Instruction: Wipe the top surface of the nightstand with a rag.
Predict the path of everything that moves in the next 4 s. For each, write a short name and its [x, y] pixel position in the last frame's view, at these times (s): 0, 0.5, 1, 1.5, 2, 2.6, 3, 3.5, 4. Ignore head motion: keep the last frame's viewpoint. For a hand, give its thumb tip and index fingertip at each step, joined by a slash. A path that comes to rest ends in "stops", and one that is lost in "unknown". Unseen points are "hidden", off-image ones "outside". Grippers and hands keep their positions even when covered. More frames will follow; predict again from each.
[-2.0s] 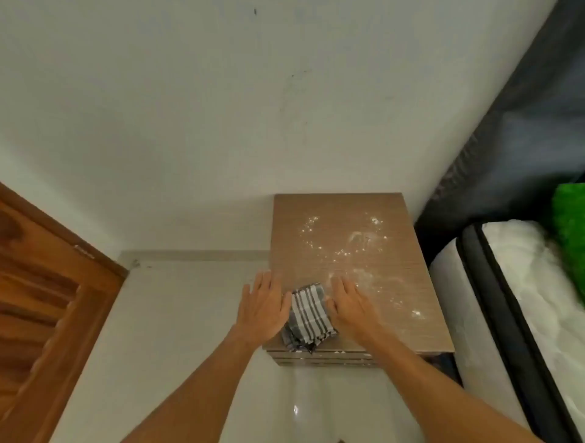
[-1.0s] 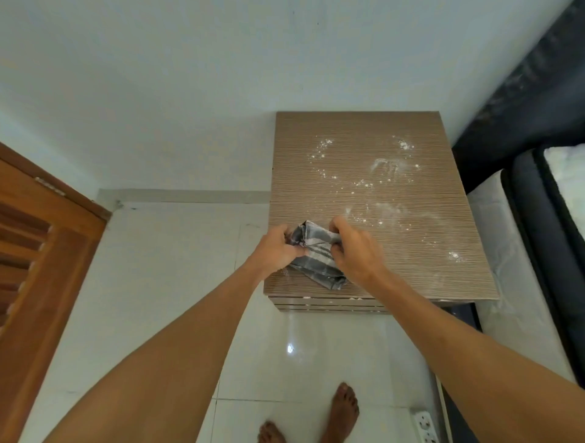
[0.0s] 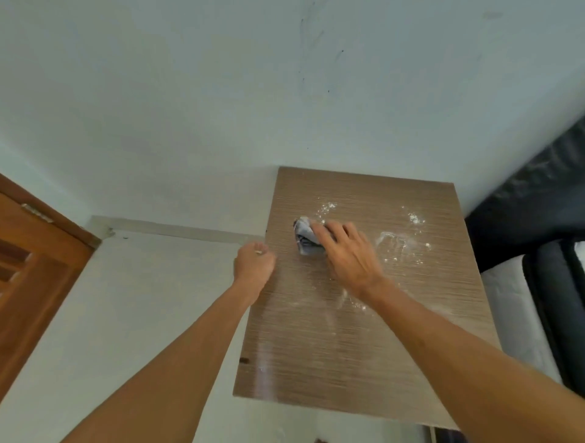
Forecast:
grey plaid rag: [308, 237] [312, 181] [307, 188] [286, 222] [260, 310] [251, 403] [270, 348] [323, 305] [355, 180]
left hand: [271, 251]/[270, 249] [279, 248]/[266, 238] [281, 247]/[269, 237] [258, 236]/[266, 255] [233, 271]/[253, 289] [224, 313]/[248, 335] [226, 318]/[244, 335] [289, 287]/[281, 287] [320, 266]/[312, 234]
right hand: [332, 253]/[318, 227] [319, 190]/[318, 181] [314, 191]/[306, 175] [292, 230]/[290, 212] [264, 325]/[258, 301] [264, 416]/[245, 394] [282, 354]/[271, 328] [336, 313]/[321, 292] [361, 189]/[355, 169]

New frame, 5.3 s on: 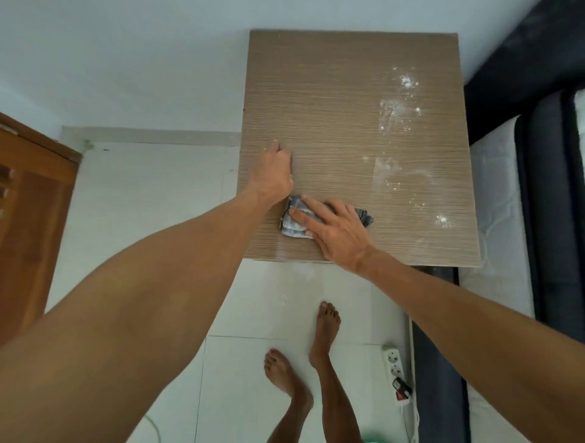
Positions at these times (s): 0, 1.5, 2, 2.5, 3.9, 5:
grey plaid rag: [302, 219] [389, 84] [376, 48] [367, 126] [374, 206] [414, 58]
left hand: [289, 173]/[286, 149] [356, 146]/[346, 112] [357, 135]/[349, 97] [352, 144]/[344, 111] [341, 176]/[338, 147] [392, 126]/[386, 92]
right hand: [312, 234]/[296, 212] [400, 93]/[391, 69] [384, 51]/[379, 36] [376, 139]/[368, 115] [387, 217]/[381, 190] [426, 63]/[421, 45]

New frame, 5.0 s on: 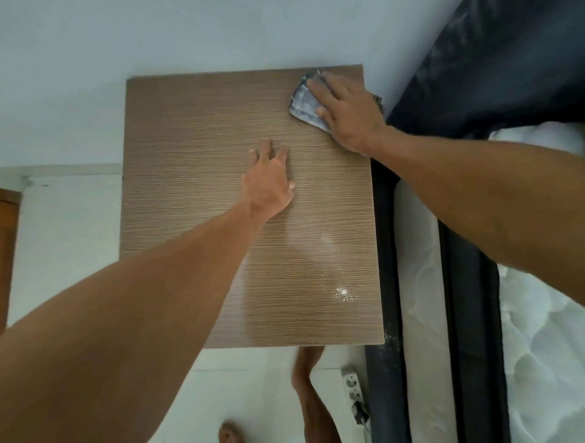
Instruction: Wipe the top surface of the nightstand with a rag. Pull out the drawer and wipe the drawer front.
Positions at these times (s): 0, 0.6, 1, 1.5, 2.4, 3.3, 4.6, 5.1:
grey plaid rag: [309, 102] [307, 246] [292, 326] [355, 307] [224, 387] [168, 353] [386, 359] [338, 383]
wood-grain drawer: hidden hidden [254, 395] [254, 395] [231, 386] [230, 401] [259, 376] [252, 377]
left hand: [291, 182]/[282, 143] [283, 219]/[282, 186] [274, 289]/[275, 251] [273, 323]/[275, 288] [158, 377]/[155, 356] [146, 378]/[154, 359] [242, 390]/[241, 351] [160, 369]/[140, 361]
right hand: [320, 109]/[316, 85] [314, 262]/[307, 231] [323, 354]/[294, 316] [361, 327]/[364, 294] [246, 407]/[222, 381] [181, 373]/[172, 346] [385, 372]/[406, 354] [342, 391]/[355, 377]

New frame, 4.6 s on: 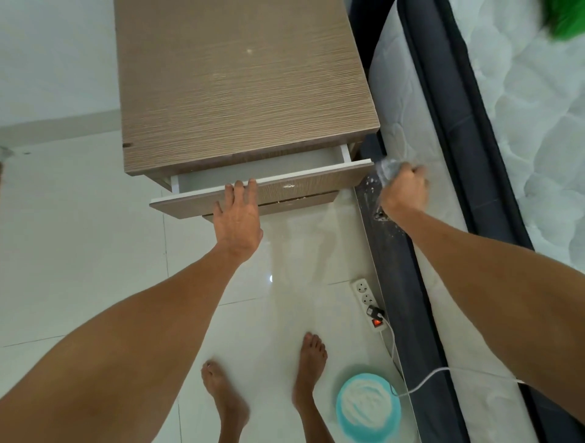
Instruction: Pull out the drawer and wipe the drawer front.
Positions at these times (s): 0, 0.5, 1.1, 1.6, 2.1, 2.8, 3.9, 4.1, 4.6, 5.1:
grey plaid rag: [387, 178] [346, 210] [237, 223] [177, 201] [191, 180] [340, 159] [191, 207] [177, 221] [232, 222] [198, 221]
wood-grain drawer: [270, 190] [263, 195] [254, 193] [250, 204] [255, 208] [250, 202] [254, 210] stops
left hand: [255, 228]/[249, 180] [170, 214]/[150, 205] [156, 193]/[150, 185] [159, 185]/[155, 184] [176, 186]/[174, 177] [194, 178]/[190, 177] [177, 184]/[186, 170] [146, 203]/[147, 186] [191, 212]/[188, 203] [186, 217]/[189, 212]
right hand: [388, 189]/[403, 167] [351, 211]/[361, 199] [244, 227]/[244, 205] [191, 209]/[179, 199] [203, 188]/[191, 178] [342, 160]/[355, 153] [189, 201]/[193, 196] [180, 220]/[171, 214] [234, 222]/[230, 213] [205, 224]/[200, 217]

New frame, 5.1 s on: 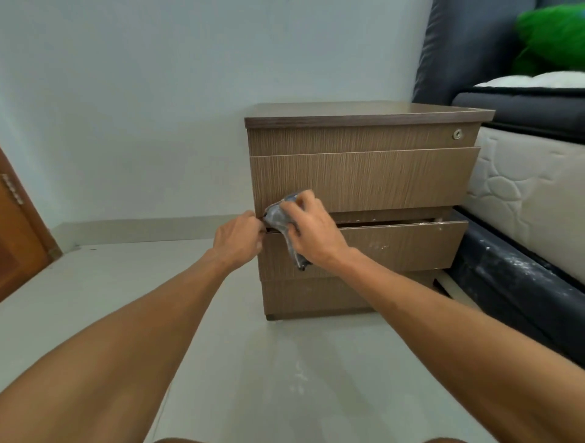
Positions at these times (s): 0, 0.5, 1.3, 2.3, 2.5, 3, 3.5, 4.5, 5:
grey plaid rag: [282, 219] [332, 229] [473, 233] [436, 229] [410, 233] [315, 236] [267, 260] [428, 271] [386, 281]
wood-grain drawer: [367, 249] [398, 246] [363, 251] [354, 243] [350, 243] [374, 235] [357, 243] stops
wood-grain drawer: [338, 296] [338, 296] [338, 296] [338, 296] [338, 296] [338, 296] [338, 296] [358, 288] [349, 296]
left hand: [260, 231]/[263, 232] [302, 227]/[301, 229] [307, 229]/[302, 230] [259, 226]/[253, 223] [255, 230]/[255, 232] [268, 221]/[269, 225] [254, 243]/[254, 249] [265, 285]/[259, 275] [268, 293]/[264, 278]
right hand: [289, 226]/[287, 213] [339, 242]/[340, 223] [469, 247]/[493, 235] [443, 228]/[462, 220] [419, 233]/[432, 223] [318, 236]/[325, 226] [273, 280]/[264, 264] [427, 267]/[438, 253] [387, 278]/[396, 266]

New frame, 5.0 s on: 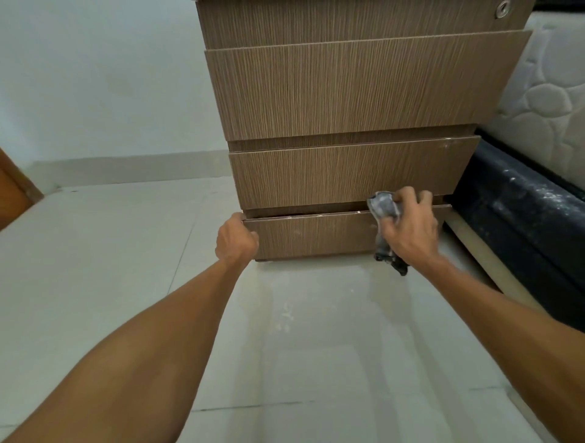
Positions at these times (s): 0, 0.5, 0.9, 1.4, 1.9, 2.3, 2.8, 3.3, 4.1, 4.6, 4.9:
grey plaid rag: [384, 219] [260, 223] [309, 228] [416, 223] [456, 244] [459, 241] [437, 224] [370, 227] [258, 269] [339, 249] [435, 239]
wood-grain drawer: [334, 234] [354, 239] [380, 238] [354, 240] [355, 239] [352, 236] [348, 228] [337, 231] [347, 228] stops
left hand: [248, 234]/[244, 217] [240, 237]/[242, 228] [277, 228]/[275, 223] [314, 224]/[314, 221] [301, 227]/[302, 223] [296, 223]/[294, 219] [290, 216]/[291, 215] [252, 223]/[264, 218] [259, 232]/[274, 216] [283, 239]/[296, 217] [282, 241]/[296, 217]
right hand: [385, 216]/[397, 201] [266, 233]/[261, 214] [311, 234]/[313, 215] [420, 235]/[420, 207] [459, 243]/[479, 235] [468, 236]/[487, 233] [449, 217]/[464, 211] [385, 219]/[393, 215] [266, 259]/[277, 262] [350, 243]/[362, 243] [440, 239]/[471, 243]

